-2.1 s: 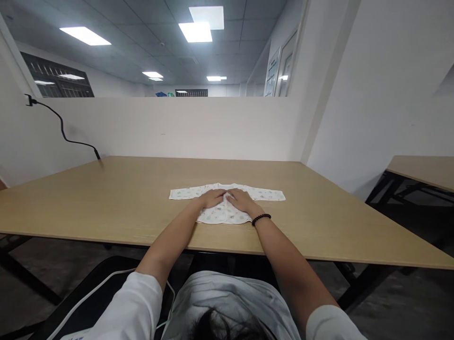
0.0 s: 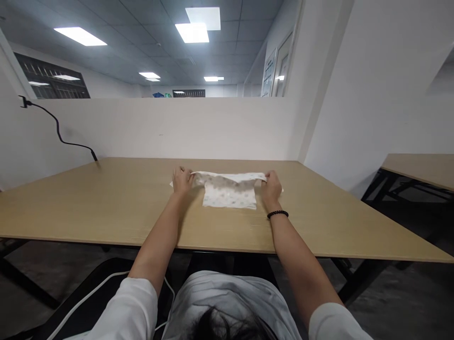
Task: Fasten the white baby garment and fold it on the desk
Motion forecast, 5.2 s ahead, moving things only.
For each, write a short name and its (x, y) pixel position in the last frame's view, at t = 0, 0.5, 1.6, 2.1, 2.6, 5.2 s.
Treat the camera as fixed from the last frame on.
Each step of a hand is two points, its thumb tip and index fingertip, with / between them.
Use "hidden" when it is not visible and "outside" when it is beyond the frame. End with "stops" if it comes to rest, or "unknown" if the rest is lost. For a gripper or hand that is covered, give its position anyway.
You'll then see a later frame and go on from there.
white patterned baby shirt: (228, 189) (226, 191) (225, 202) (223, 203) (223, 203) (228, 200)
left hand: (193, 178)/(193, 177) (202, 196)/(200, 196) (199, 188)/(190, 198) unknown
right hand: (264, 183)/(262, 179) (263, 187)/(259, 185) (235, 194)/(238, 198) (231, 201)/(233, 194) (231, 202)/(233, 194) (245, 180)/(244, 183)

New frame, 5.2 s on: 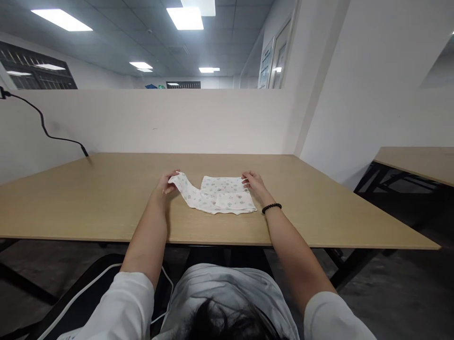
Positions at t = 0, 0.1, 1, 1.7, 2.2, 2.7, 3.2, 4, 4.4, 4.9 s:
right hand: (241, 174)/(241, 177) (238, 177)/(238, 179) (227, 196)/(232, 199) (233, 195)/(234, 196) (224, 195)/(223, 190) (236, 195)/(233, 196) (233, 190)/(231, 192) (238, 180)/(238, 184) (230, 199)/(226, 193) (224, 227)/(222, 209)

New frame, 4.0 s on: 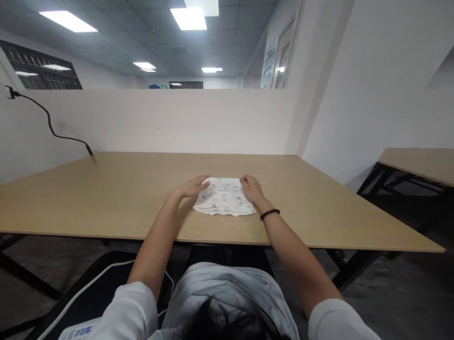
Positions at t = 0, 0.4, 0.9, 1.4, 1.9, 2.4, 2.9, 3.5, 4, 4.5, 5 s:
white patterned baby shirt: (224, 196) (223, 196) (222, 201) (223, 209) (227, 215) (227, 208) (229, 206) (225, 205) stops
left hand: (211, 187)/(211, 181) (199, 213)/(203, 210) (205, 232)/(206, 217) (217, 252)/(219, 224) (191, 242)/(201, 234) (202, 202)/(201, 203) (210, 193)/(207, 189) (201, 204)/(196, 186) (212, 236)/(209, 210) (203, 241)/(197, 214) (196, 217)/(195, 216)
right hand: (240, 180)/(240, 184) (232, 199)/(228, 193) (226, 226)/(223, 208) (234, 252)/(225, 225) (246, 244)/(235, 232) (251, 208)/(248, 208) (243, 197)/(242, 195) (242, 207)/(242, 196) (233, 229)/(234, 209) (238, 228)/(238, 207) (244, 222)/(248, 205)

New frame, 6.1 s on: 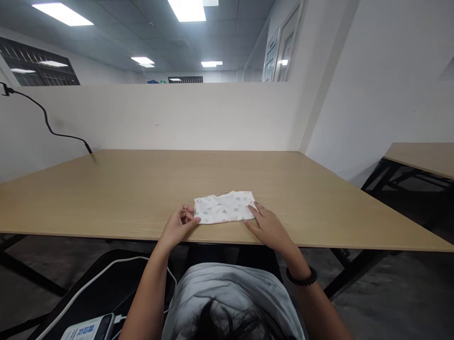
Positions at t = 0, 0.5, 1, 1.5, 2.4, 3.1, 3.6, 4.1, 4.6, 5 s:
left hand: (202, 219)/(194, 214) (202, 229)/(192, 216) (225, 250)/(211, 218) (216, 224)/(206, 204) (192, 205)/(196, 206) (193, 206)/(197, 205) (206, 214)/(205, 205) (201, 213)/(195, 202) (205, 214)/(194, 202) (205, 217)/(204, 213)
right hand: (246, 221)/(249, 208) (246, 221)/(248, 208) (246, 222)/(248, 209) (239, 221)/(240, 202) (253, 204)/(254, 205) (255, 201)/(254, 199) (238, 206)/(246, 195) (241, 204)/(254, 193) (237, 209)/(243, 197) (243, 210)/(247, 201)

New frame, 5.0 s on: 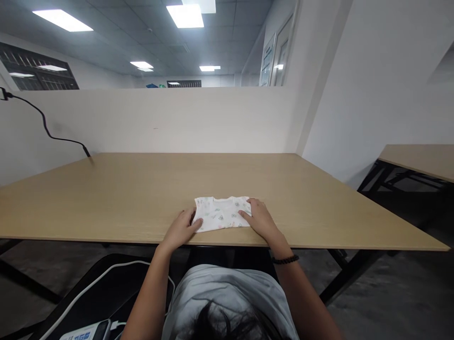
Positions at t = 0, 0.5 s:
white patterned baby shirt: (223, 213) (233, 298)
left hand: (203, 219)/(202, 215) (200, 286)/(196, 289)
right hand: (241, 212)/(245, 203) (273, 285)/(267, 284)

